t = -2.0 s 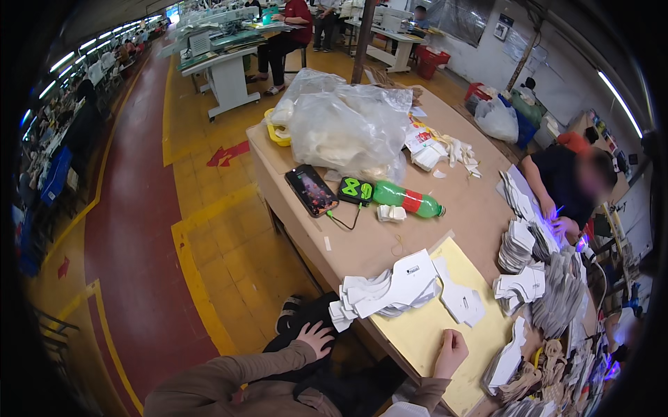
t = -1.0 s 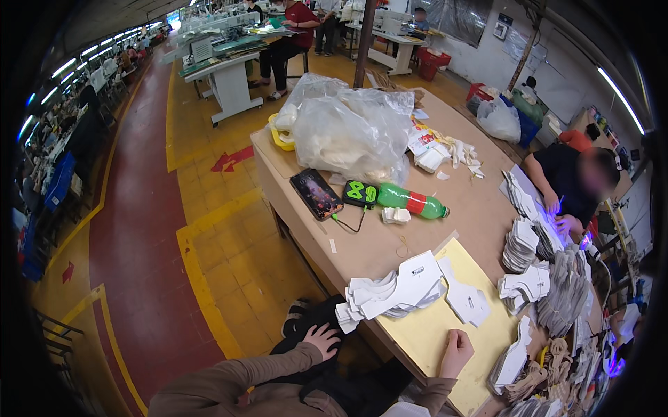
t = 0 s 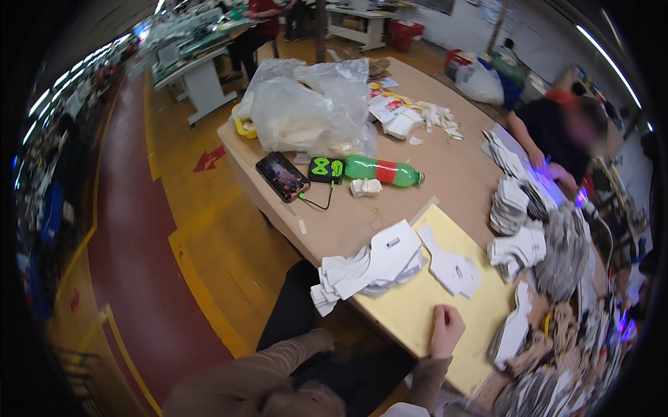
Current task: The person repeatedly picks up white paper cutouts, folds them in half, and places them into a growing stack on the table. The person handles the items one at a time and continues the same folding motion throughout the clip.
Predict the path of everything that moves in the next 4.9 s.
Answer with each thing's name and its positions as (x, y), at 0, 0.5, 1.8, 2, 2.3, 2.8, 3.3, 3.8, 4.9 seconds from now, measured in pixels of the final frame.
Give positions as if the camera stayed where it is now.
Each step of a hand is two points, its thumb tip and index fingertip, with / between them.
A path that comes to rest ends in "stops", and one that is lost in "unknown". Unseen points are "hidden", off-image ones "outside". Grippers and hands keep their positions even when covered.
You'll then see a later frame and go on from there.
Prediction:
white cutout with label window: (454, 271) (454, 271) (449, 261) (491, 272) (425, 291) (424, 347) (441, 334) stops
small FAGUO logo label: (458, 272) (458, 272) (451, 260) (446, 265) (428, 282) (431, 341) (448, 333) (437, 334) (445, 336)
left hand: (328, 352)/(322, 349) (354, 354)/(349, 350) (438, 252)/(449, 233) (459, 251)/(469, 244) (400, 255)/(409, 217) (409, 313)/(425, 289) (421, 328)/(437, 314) (405, 338)/(420, 332) (425, 323)/(432, 313)
right hand: (439, 309)/(438, 310) (438, 318)/(436, 320) (468, 353)/(467, 352) (470, 354)/(468, 353) (473, 354)/(473, 354) (472, 355)/(472, 354) (459, 357)/(459, 355) (427, 354)/(441, 344) (443, 351)/(448, 348)

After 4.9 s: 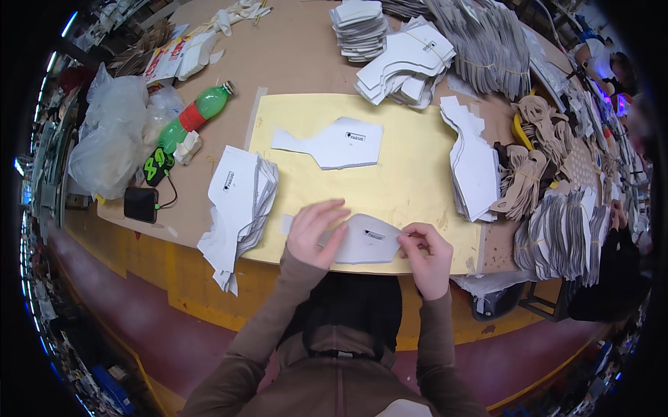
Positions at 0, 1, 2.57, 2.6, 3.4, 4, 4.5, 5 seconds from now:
white cutout with label window: (361, 239) (358, 254) (370, 252) (370, 252) (362, 266) (349, 255) (346, 260) (342, 251)
small FAGUO logo label: (374, 235) (366, 247) (374, 245) (375, 245) hidden hidden hidden hidden
left hand: (344, 230)/(344, 213) (347, 239)/(349, 225) (357, 252)/(358, 221) (357, 251)/(358, 220) (379, 291)/(371, 269) (338, 265)/(343, 259) (329, 258)/(335, 257) (340, 272)/(348, 270)
right hand: (400, 241)/(403, 233) (415, 214)/(420, 189) (398, 251)/(406, 228) (398, 251)/(406, 228) (381, 270)/(375, 253) (351, 282)/(362, 249) (354, 297)/(348, 269) (378, 289)/(364, 274)

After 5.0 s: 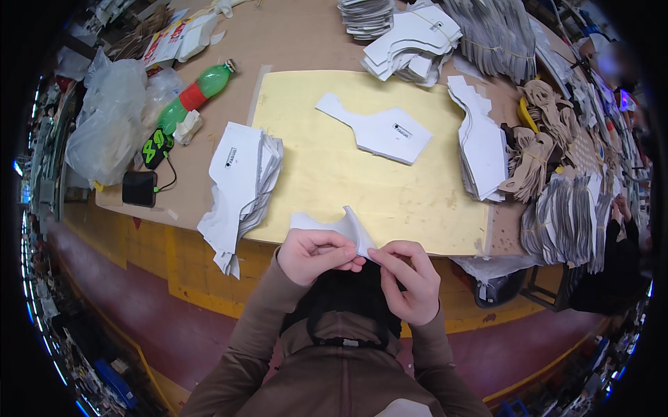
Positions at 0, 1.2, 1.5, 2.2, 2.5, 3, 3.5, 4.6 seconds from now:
white cutout with label window: (349, 229) (378, 222) (378, 226) (362, 242) (351, 245) (342, 267) (321, 257) (360, 204)
translucent backing sheet: hidden hidden hidden (374, 237) (387, 231) (382, 247) (373, 250) (386, 226)
left hand: (347, 251)/(355, 250) (402, 248)/(403, 244) (397, 262)/(397, 256) (364, 258)/(363, 250) (354, 264)/(355, 258) (336, 278)/(339, 274) (297, 256)/(308, 253) (374, 246)/(371, 231)
right hand: (387, 269)/(373, 252) (418, 250)/(416, 243) (427, 232)/(425, 234) (387, 223)/(382, 222) (405, 208)/(403, 195) (388, 236)/(372, 223) (388, 232)/(368, 224) (384, 251)/(373, 241)

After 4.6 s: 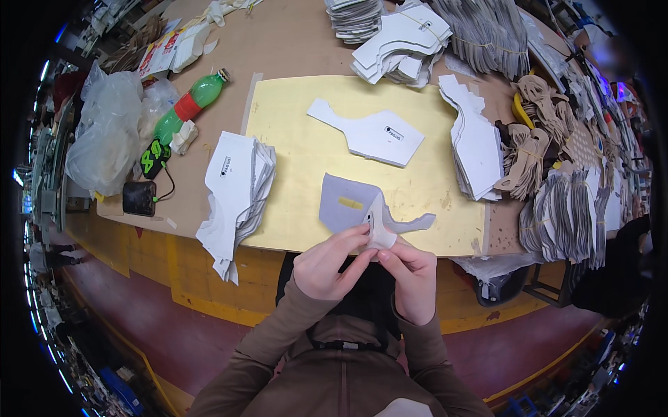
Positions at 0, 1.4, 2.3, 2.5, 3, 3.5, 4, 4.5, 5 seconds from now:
white cutout with label window: (353, 208) (349, 214) (350, 255) (348, 220) (346, 219) (348, 248) (349, 239) (348, 237) (354, 234)
translucent backing sheet: (380, 229) (376, 231) (380, 254) (380, 246) (381, 241) (381, 250) (376, 239) (373, 240) (424, 239)
small FAGUO logo label: (372, 221) hidden (352, 237) (356, 239) (361, 240) (348, 240) (348, 232) (341, 232) (333, 228)
left hand: (368, 250)/(365, 235) (358, 252)/(357, 247) (345, 240)/(345, 237) (344, 237)/(340, 239) (363, 247)/(353, 227) (330, 231)/(331, 240) (340, 226)/(336, 226) (348, 222)/(332, 220) (333, 223)/(319, 221)
right hand: (379, 254)/(368, 245) (371, 255)/(367, 252) (394, 252)/(388, 248) (392, 252)/(390, 236) (374, 244)/(375, 241) (396, 238)/(386, 230) (384, 231)/(381, 230) (382, 227)/(399, 249) (456, 216)/(455, 221)

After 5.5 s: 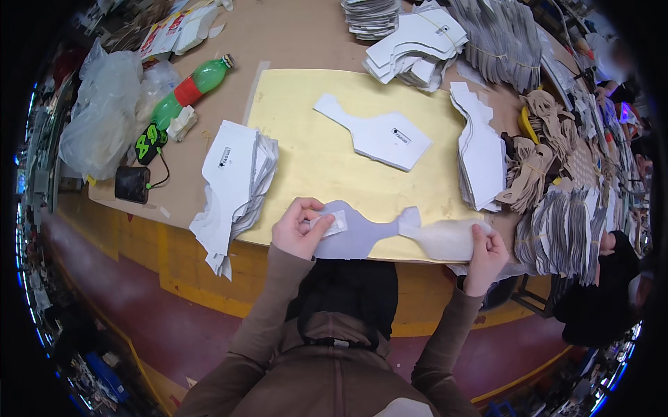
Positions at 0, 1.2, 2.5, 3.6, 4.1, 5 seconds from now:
white cutout with label window: (350, 234) (343, 242) (361, 250) (366, 233) stops
translucent backing sheet: (449, 239) (446, 223) hidden hidden hidden hidden
small FAGUO logo label: (332, 223) (377, 229) (370, 213) stops
left hand: (328, 217)/(321, 208) (324, 259)/(308, 250) (343, 239)/(339, 242) (349, 225)/(338, 217) (349, 226)/(335, 221) (348, 226)/(335, 224)
right hand: (476, 225)/(478, 220) (394, 225)/(390, 214) (394, 243)/(394, 239) (394, 226)/(399, 223) stops

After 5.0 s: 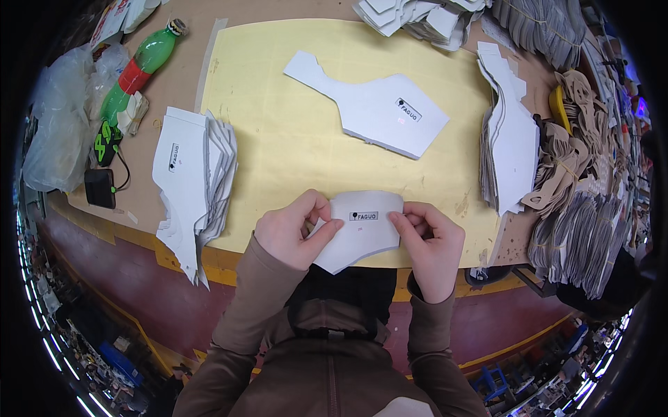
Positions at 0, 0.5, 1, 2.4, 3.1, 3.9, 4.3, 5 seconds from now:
white cutout with logo label: (389, 114) (389, 114) (389, 114) (389, 114) (389, 114) (389, 114) (389, 114) (366, 131)
right hand: (395, 217)/(398, 211) (394, 215)/(398, 210) (393, 215)/(398, 210) (382, 228)/(384, 221) (382, 228)/(384, 221) (384, 251)/(367, 229) (409, 185)/(424, 146) (402, 148)/(408, 121)

